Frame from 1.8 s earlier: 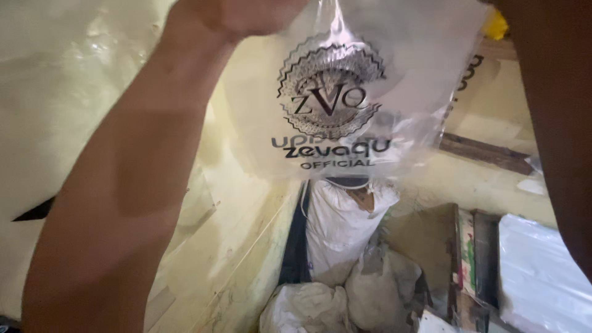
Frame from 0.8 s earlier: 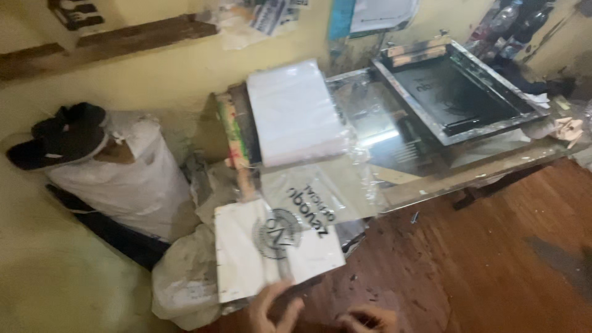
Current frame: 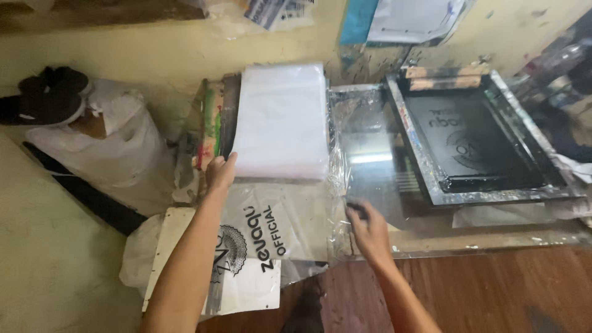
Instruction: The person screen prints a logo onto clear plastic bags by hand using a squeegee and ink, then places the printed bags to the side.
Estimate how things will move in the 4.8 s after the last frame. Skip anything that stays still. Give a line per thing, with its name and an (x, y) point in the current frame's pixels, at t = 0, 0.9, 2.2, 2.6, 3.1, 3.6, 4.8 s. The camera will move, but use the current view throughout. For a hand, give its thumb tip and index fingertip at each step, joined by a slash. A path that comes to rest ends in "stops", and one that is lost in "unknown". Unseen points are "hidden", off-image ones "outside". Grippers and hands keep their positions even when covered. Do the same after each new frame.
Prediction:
thin bundle of blank plastic bags: hidden hidden (290, 112) (290, 107) (287, 113) (291, 109) (322, 179)
left hand: (238, 153)/(232, 165) (242, 150)/(235, 153) (251, 153)/(231, 157) (252, 143)/(232, 142) (264, 143)/(243, 151) (271, 133)/(248, 142) (285, 185)/(277, 182)
right hand: (348, 207)/(348, 199) (330, 156)/(332, 147) (335, 155)/(334, 151) (335, 154)/(334, 151) (333, 155)/(333, 152) (342, 157)/(335, 163) (384, 196)/(385, 196)

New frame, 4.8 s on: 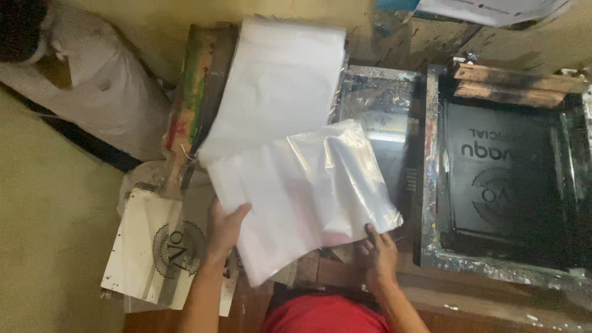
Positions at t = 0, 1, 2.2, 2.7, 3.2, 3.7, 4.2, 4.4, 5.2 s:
thin bundle of blank plastic bags: (301, 196) (341, 222) (356, 246) (354, 250) (344, 239) (352, 258) (352, 264) (351, 261) (345, 256)
single blank clear plastic bag: hidden hidden (392, 254) (379, 257) (365, 260) (348, 264) hidden hidden hidden
left hand: (248, 205)/(243, 195) (274, 199)/(278, 195) (276, 214)/(279, 213) (290, 224)/(289, 218) (291, 222)/(283, 208) (280, 235)/(281, 221) (295, 255)/(276, 235) (293, 255)/(276, 233) (288, 260)/(276, 244)
right hand: (369, 227)/(371, 225) (429, 275)/(426, 280) (466, 316)/(468, 317) unknown

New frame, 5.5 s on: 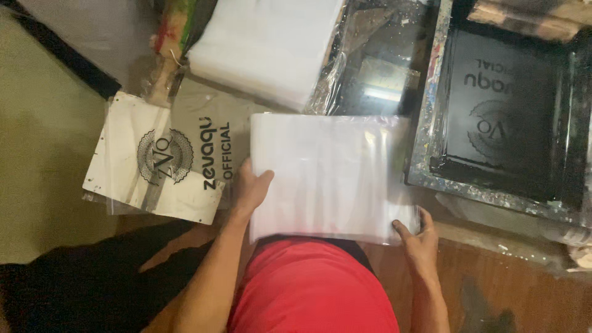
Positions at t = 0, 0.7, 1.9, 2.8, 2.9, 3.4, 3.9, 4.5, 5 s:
thin bundle of blank plastic bags: (331, 178) (334, 172) (303, 166) (298, 176) (301, 166) (309, 168) stops
paint-stained screen printing frame: (509, 104) (509, 104) (509, 104) (509, 104) (509, 104) (509, 104) (509, 104) (557, 104) (551, 99)
left hand: (269, 174)/(262, 169) (269, 169)/(259, 163) (240, 156)/(223, 148) (332, 187)/(318, 166) (357, 195)/(352, 179) (424, 209)/(415, 204) (451, 200)/(434, 199) (453, 199)/(432, 199) (452, 196)/(441, 207)
right hand: (396, 223)/(413, 208) (399, 218)/(402, 215) (365, 211)/(368, 208) (473, 234)/(425, 219) (492, 239)/(442, 220) (522, 249)/(512, 248) outside/(588, 198) outside (535, 27)/outside

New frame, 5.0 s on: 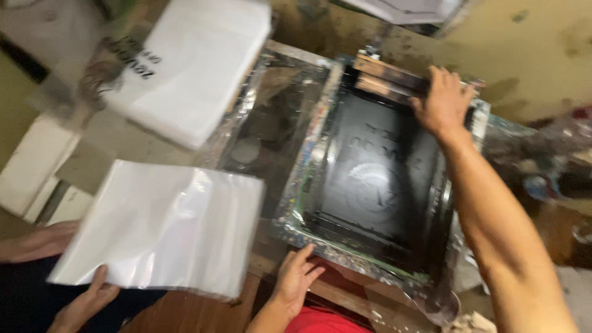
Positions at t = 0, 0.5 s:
paint-stained screen printing frame: (379, 171) (387, 181)
wooden squeegee: (402, 93) (427, 119)
left hand: (311, 249)/(300, 258) (314, 246)/(314, 241)
right hand: (411, 101)/(432, 68) (427, 136)/(434, 111)

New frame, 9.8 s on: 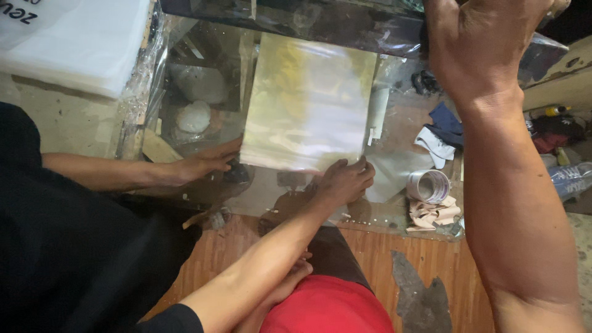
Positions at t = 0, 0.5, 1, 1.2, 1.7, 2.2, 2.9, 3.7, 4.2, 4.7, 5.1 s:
paint-stained screen printing frame: hidden hidden (361, 3) outside outside outside outside (319, 76) (319, 70) stops
wooden squeegee: hidden hidden hidden outside outside outside outside outside (325, 60) (326, 128) (326, 110)
left hand: (343, 161)/(358, 159) (349, 168)/(359, 170) (268, 230)/(271, 227) (240, 170)/(232, 167) (253, 59)/(239, 51) (254, 64)/(247, 72) (220, 95)/(224, 108) (260, 180)/(254, 187) (260, 177)/(251, 189) (265, 170)/(258, 168) (263, 172)/(260, 171)

